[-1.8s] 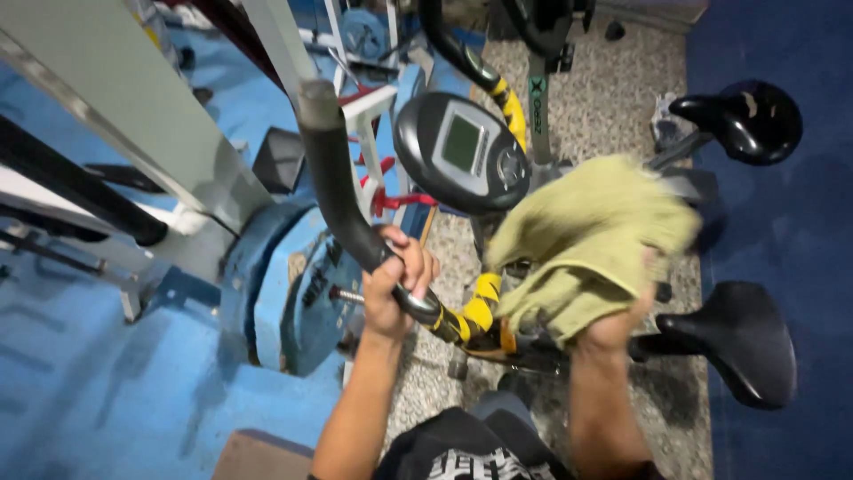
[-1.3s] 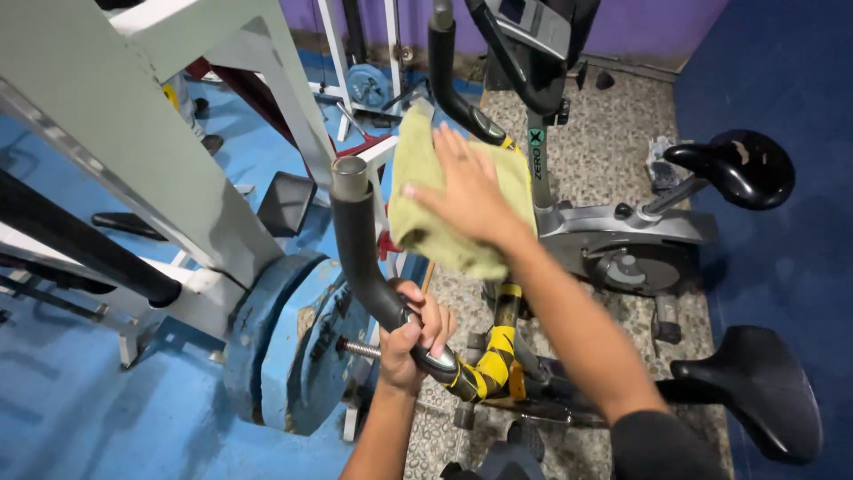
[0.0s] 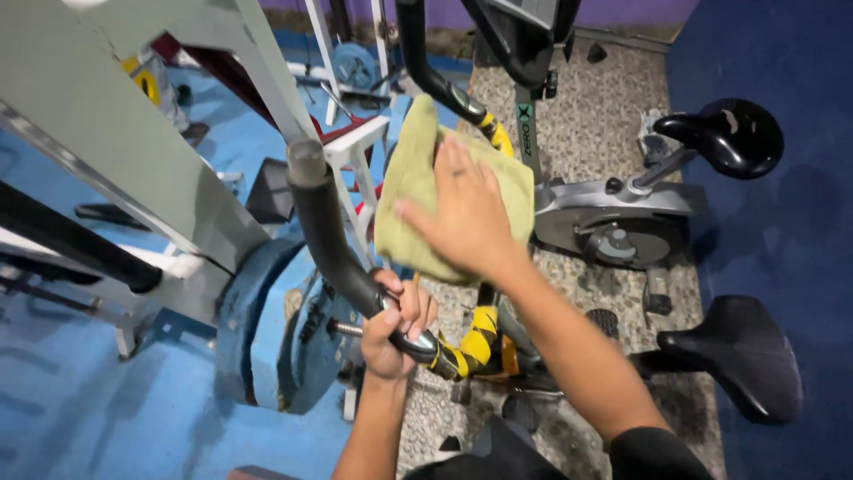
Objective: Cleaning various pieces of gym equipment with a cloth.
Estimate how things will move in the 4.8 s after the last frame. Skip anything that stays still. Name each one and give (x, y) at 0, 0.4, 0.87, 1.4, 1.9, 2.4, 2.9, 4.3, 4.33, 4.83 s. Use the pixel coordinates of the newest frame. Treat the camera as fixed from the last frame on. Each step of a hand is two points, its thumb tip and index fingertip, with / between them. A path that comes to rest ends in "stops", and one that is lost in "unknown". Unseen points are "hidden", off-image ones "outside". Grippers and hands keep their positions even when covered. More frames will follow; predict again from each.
yellow-green cleaning cloth: (446, 197) (450, 218) (447, 189) (446, 193) (463, 195) (479, 199) (491, 189) (501, 162) (504, 164) (478, 237)
left hand: (397, 314)/(395, 285) (393, 325)/(395, 292) (391, 314)/(384, 263) (420, 299)/(403, 263) (456, 256)/(441, 231) (502, 232)/(448, 218) (481, 234)/(447, 222) (483, 202)/(436, 190) (481, 200)/(438, 186) (454, 142)/(431, 139)
right hand: (398, 199)/(444, 148) (391, 224)/(436, 169) (439, 156)/(456, 144) (412, 179)/(422, 138) (444, 189)/(449, 146) (449, 180)/(454, 159) (481, 190)/(482, 143) (510, 134)/(491, 125) (514, 139)/(493, 131) (486, 242)/(481, 220)

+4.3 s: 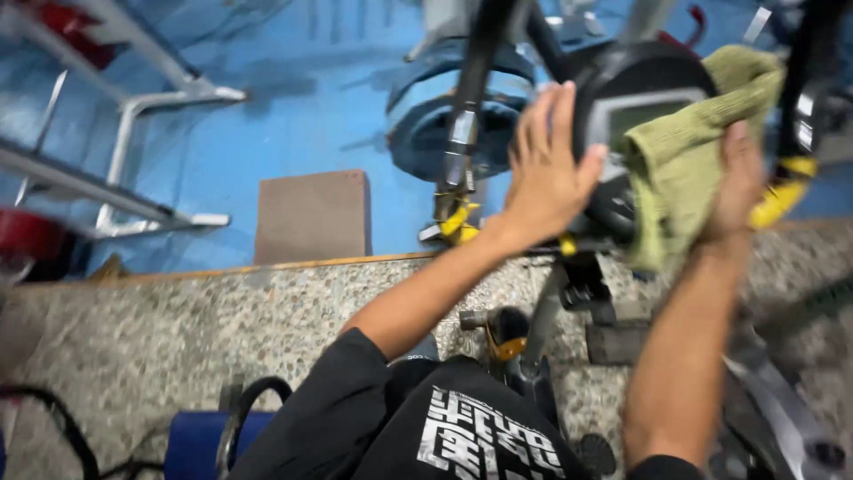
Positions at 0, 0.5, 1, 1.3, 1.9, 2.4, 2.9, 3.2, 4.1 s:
yellow-green cleaning cloth: (693, 155) (569, 194) (645, 137) (637, 180) (686, 138) (658, 172) (691, 150) (694, 130) (706, 116)
left hand: (601, 149)/(567, 90) (647, 62)/(626, 38) (663, 65)/(650, 43) (664, 70)/(633, 56) (673, 83)/(646, 64) (670, 125)/(638, 109) (661, 125)/(627, 112) (658, 128)/(623, 118) (665, 132)/(631, 121)
right hand: (739, 129)/(728, 104) (571, 206)/(593, 183) (678, 142)/(680, 128) (648, 195)/(648, 178) (694, 148)/(729, 140) (655, 163)/(707, 155) (673, 157)/(726, 131) (655, 150)/(693, 87) (662, 107)/(718, 53)

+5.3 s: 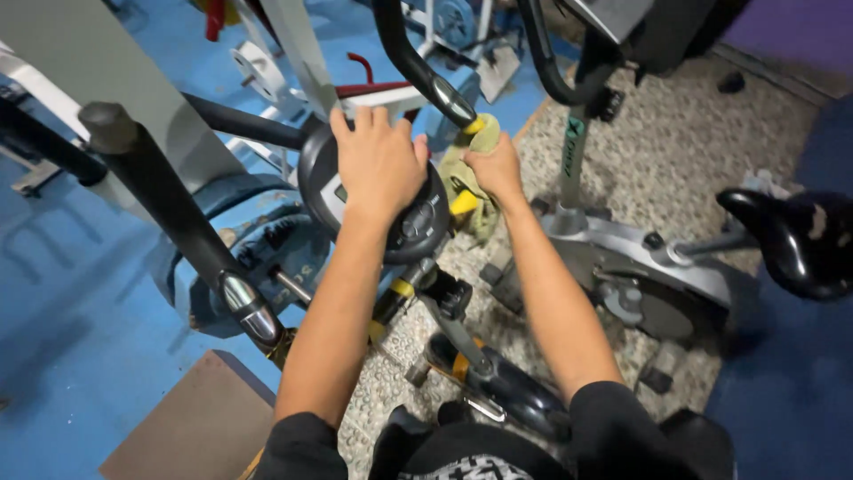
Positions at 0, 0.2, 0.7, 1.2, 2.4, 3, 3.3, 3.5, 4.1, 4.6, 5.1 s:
yellow-green cleaning cloth: (471, 176) (466, 190) (458, 227) (503, 250) (433, 305) (445, 289) (465, 266) (452, 266) (437, 259) (454, 292) (467, 289)
left hand: (422, 134)/(397, 128) (419, 132)/(394, 127) (424, 127)/(400, 117) (463, 152)/(449, 140) (483, 251)/(472, 238) (487, 260)/(479, 243) (475, 266)/(475, 243) (493, 255)/(478, 237) (476, 229)/(477, 223) (469, 219)/(471, 222) (474, 218)/(478, 214)
right hand: (467, 156)/(482, 142) (469, 168)/(469, 163) (457, 211)/(445, 214) (498, 263)/(512, 247) (411, 290)/(467, 254) (463, 259)/(457, 255) (479, 265)/(463, 255) (478, 256)/(465, 246) (408, 249)/(427, 238) (455, 280)/(450, 283) (464, 289)/(473, 285)

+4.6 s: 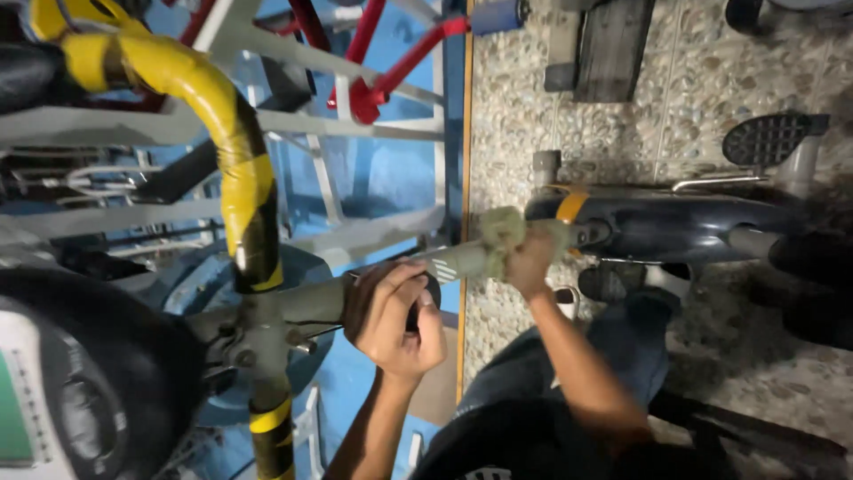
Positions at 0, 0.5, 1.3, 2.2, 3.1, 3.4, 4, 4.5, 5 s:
yellow-green cleaning cloth: (514, 240) (526, 231) (531, 237) (531, 248) (542, 258) (549, 258) (572, 246) (565, 240) (585, 220)
left hand: (427, 289)/(435, 285) (436, 272)/(438, 260) (549, 344)/(552, 327) (489, 250)/(493, 236) (488, 256)/(504, 219) (486, 254)/(503, 217) (490, 254)/(505, 216) (479, 254)/(494, 221) (490, 277)/(491, 219)
right hand: (505, 228)/(503, 230) (522, 234)/(531, 219) (537, 230)/(534, 220) (515, 230)/(527, 247) (527, 248)/(535, 251) (534, 250)/(545, 248) (550, 242)/(579, 257) (540, 239)/(554, 234) (571, 213)/(578, 207)

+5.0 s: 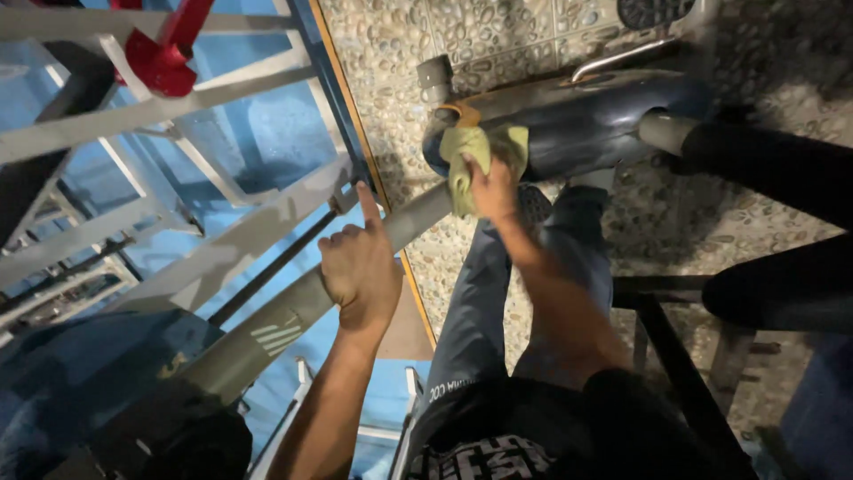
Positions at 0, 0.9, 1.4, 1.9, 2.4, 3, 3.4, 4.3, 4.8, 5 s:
yellow-green cleaning cloth: (482, 160) (530, 124) (799, 329) (814, 121) (789, 195) (795, 238) (797, 270) outside (847, 156) (844, 144)
left hand: (379, 254)/(359, 185) (379, 231)/(372, 184) (575, 237)/(565, 210) (659, 194)/(615, 206) (631, 200)/(593, 206) (622, 213)/(609, 203) (620, 203)/(609, 200) (657, 157)/(639, 146) (711, 131)/(650, 115) (779, 173)/(705, 143)
right hand: (465, 155)/(473, 147) (510, 120)/(527, 127) (692, 322)/(723, 306) (717, 115)/outside (712, 205)/(793, 130) (733, 250)/(833, 178) (730, 286)/(804, 213) outside (750, 238)/(743, 133) (743, 203)/(735, 139)

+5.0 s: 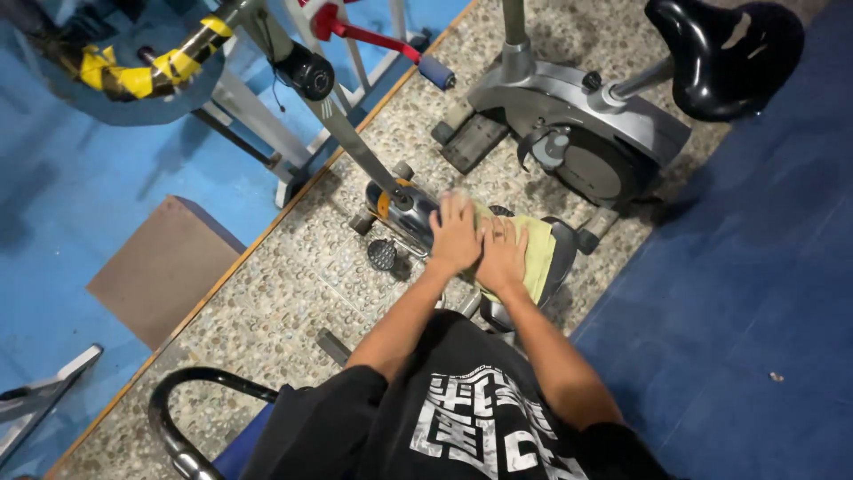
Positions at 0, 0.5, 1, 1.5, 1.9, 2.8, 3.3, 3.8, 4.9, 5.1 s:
yellow-green cleaning cloth: (513, 251) (517, 285) (510, 284) (523, 276) (530, 228) (522, 233) (513, 180) (500, 195) (466, 247) (471, 245)
left hand: (483, 229)/(470, 204) (517, 287)/(512, 260) (519, 291)/(521, 266) (525, 256)/(530, 243) (484, 214)/(481, 195) (484, 193)/(485, 192) (477, 185)/(467, 177) (462, 175)/(457, 162) (460, 183)/(448, 185) (458, 196)/(449, 186)
right hand: (473, 254)/(485, 226) (512, 300)/(517, 265) (513, 310)/(523, 274) (510, 284)/(534, 252) (514, 215)/(543, 196) (485, 236)/(498, 195) (475, 191)/(481, 159) (462, 207)/(495, 169) (434, 260)/(479, 228) (442, 253)/(487, 226)

